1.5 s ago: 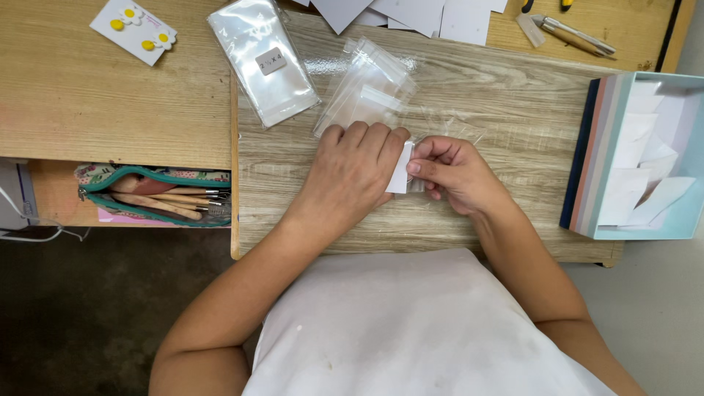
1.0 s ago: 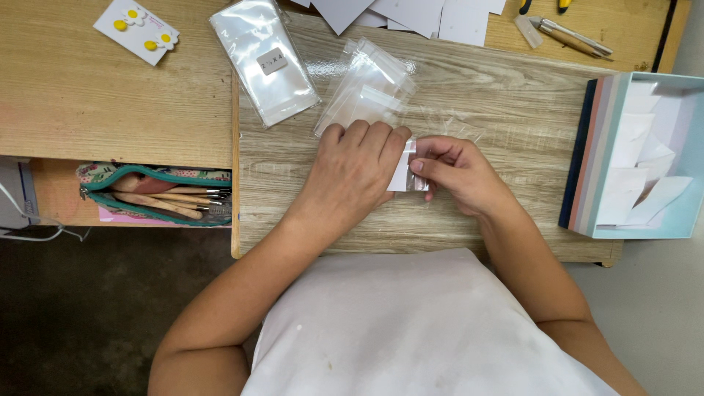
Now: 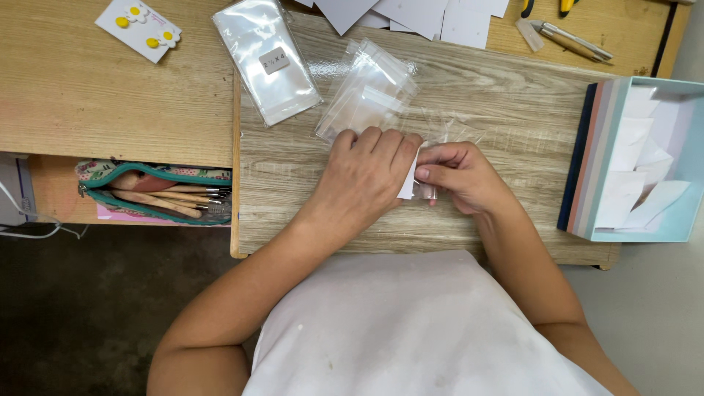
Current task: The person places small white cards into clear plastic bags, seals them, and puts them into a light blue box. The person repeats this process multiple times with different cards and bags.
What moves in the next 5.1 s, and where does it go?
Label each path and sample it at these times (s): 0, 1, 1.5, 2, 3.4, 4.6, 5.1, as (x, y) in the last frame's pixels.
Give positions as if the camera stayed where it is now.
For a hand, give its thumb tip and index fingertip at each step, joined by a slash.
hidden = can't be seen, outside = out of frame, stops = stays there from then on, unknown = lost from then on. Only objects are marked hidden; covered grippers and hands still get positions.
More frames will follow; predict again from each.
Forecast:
small white card: (381, 169) (370, 171) (366, 171) (370, 178) (385, 189) (357, 182) (359, 179)
clear plastic bag: (396, 172) (388, 173) (384, 172) (384, 171) (386, 176) (358, 171) (361, 168)
thin clear adhesive backing strip: hidden hidden hidden hidden (385, 130) (428, 137) (452, 136)
left hand: (392, 172)/(411, 138) (402, 167)/(414, 148) (399, 169)/(410, 145) (412, 201)/(389, 131) (375, 146)/(384, 131) (343, 143)/(355, 125) (346, 138)/(358, 120)
right hand: (416, 173)/(413, 167) (409, 175)/(420, 172) (405, 173)/(413, 170) (406, 164)/(406, 157) (394, 138)/(402, 121) (440, 123)/(443, 125) (466, 140)/(462, 83)

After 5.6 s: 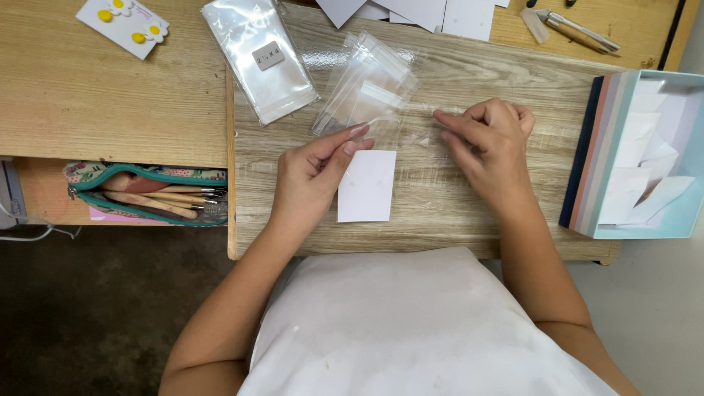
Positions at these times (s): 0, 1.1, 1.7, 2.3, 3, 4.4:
left hand: (353, 145)/(366, 125) (354, 147)/(368, 129) (355, 148)/(370, 130) (357, 148)/(371, 130) (358, 149)/(372, 131) (366, 153)/(380, 135)
right hand: (446, 135)/(439, 119) (438, 139)/(430, 124) (429, 141)/(443, 107) (451, 146)/(444, 129) (467, 139)/(449, 110) (430, 144)/(466, 106)

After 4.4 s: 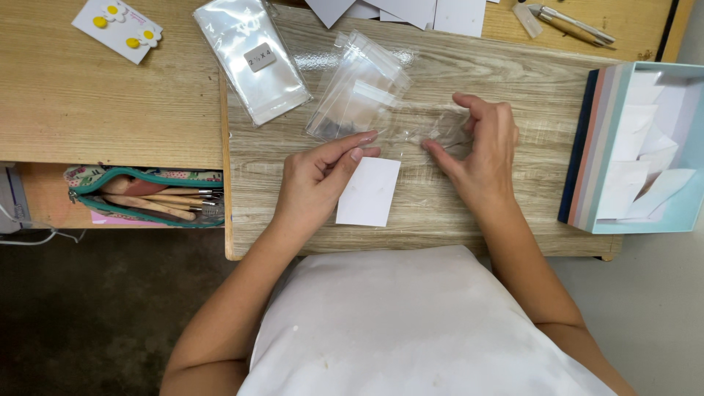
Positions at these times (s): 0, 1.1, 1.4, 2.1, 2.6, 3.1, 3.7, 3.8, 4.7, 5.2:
small white card: (367, 191) (369, 196) (369, 196) (370, 194) (369, 196) (373, 199) (377, 200) stops
clear plastic bag: (371, 179) (373, 184) (373, 183) (373, 182) (373, 184) (376, 186) stops
left hand: (358, 151)/(371, 133) (361, 154)/(378, 138) (362, 154)/(379, 138) (361, 154)/(378, 138) (361, 156)/(378, 140) (366, 156)/(383, 142) stops
right hand: (424, 142)/(458, 102) (430, 146)/(448, 124) (427, 146)/(450, 119) (469, 135)/(489, 105) (452, 158)/(456, 130) (451, 164)/(451, 133) (472, 157)/(507, 102) (461, 157)/(493, 102) (469, 145)/(473, 125) (509, 144)/(531, 92)

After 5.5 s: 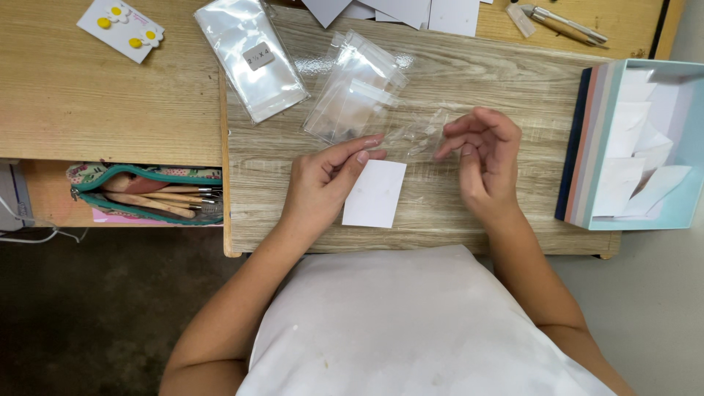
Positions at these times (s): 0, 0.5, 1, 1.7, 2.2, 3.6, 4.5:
small white card: (374, 194) (371, 194) (371, 193) (377, 210) (392, 192) (397, 188) (405, 200)
clear plastic bag: (376, 181) (374, 182) (374, 181) (383, 201) (394, 182) (397, 179) (405, 197)
left hand: (365, 153)/(380, 137) (363, 154)/(378, 138) (363, 154)/(378, 138) (378, 169)/(397, 160) (387, 151)/(399, 134) (377, 150)/(379, 134) (382, 166)/(389, 158)
right hand: (470, 144)/(483, 111) (462, 153)/(452, 134) (448, 149)/(446, 126) (452, 162)/(466, 125) (425, 160)/(417, 144) (423, 150)/(420, 136) (435, 165)/(437, 162)

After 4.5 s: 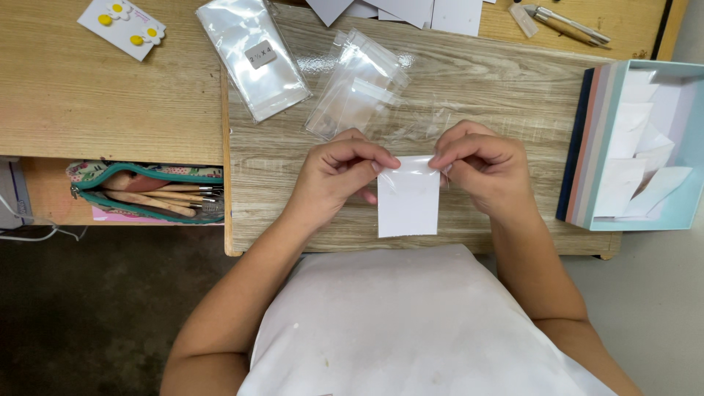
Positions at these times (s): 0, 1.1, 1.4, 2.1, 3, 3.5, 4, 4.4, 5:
small white card: (408, 198) (407, 202) (406, 202) (408, 208) (401, 183) (404, 178) (401, 176) (399, 182) (433, 165)
clear plastic bag: (408, 196) (407, 201) (406, 202) (408, 208) (401, 183) (404, 178) (401, 176) (399, 182) (433, 165)
left hand: (385, 164)/(392, 156) (380, 169)/(391, 171) (379, 170)/(389, 176) (379, 172)/(389, 182) (393, 170)/(384, 161) (382, 172)/(390, 136) (378, 172)/(383, 119) (389, 170)/(392, 137) (393, 156)/(399, 144)
right hand: (438, 164)/(440, 161) (444, 168)/(440, 177) (442, 167)/(437, 177) (444, 173)/(438, 185) (410, 179)/(422, 174) (447, 159)/(431, 163) (427, 163)/(419, 162) (410, 165)/(411, 167) (425, 160)/(430, 128)

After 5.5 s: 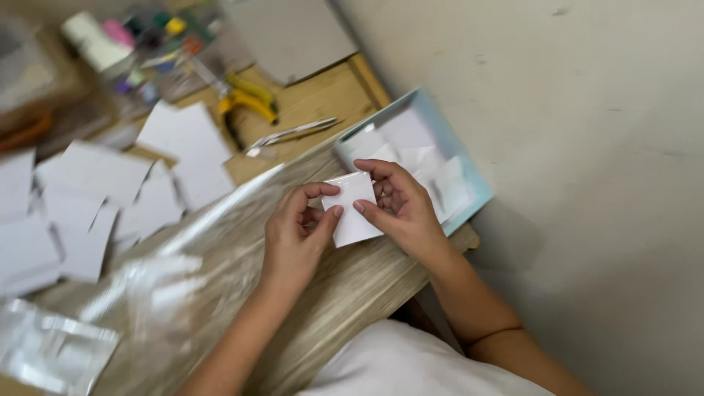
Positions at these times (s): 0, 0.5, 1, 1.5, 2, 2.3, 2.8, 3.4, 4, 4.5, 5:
small white card: (353, 209) (334, 186) (529, 213) stops
clear plastic bag: (353, 209) (334, 186) (529, 213) stops
clear plastic bag: (315, 169) (315, 169) (315, 169) (315, 169) (315, 169) (325, 168) (316, 191) (324, 189) (339, 191) (341, 202) (345, 210)
left hand: (338, 206)/(333, 191) (320, 197)/(312, 171) (304, 198)/(299, 183) (294, 192)/(298, 184) (306, 193)/(303, 175) (299, 183)/(298, 175) (321, 175)/(328, 176) (337, 176)/(336, 176) (349, 189)/(343, 187) (367, 222)/(367, 182) (358, 243)/(359, 178)
right hand: (356, 204)/(359, 162) (350, 168)/(341, 147) (344, 154)/(329, 143) (351, 175)/(344, 163) (326, 204)/(337, 177) (322, 211)/(337, 192) (326, 228)/(334, 215) (354, 167)/(349, 155) (348, 191)/(348, 175) (357, 198)/(363, 194) (359, 235)/(346, 225)

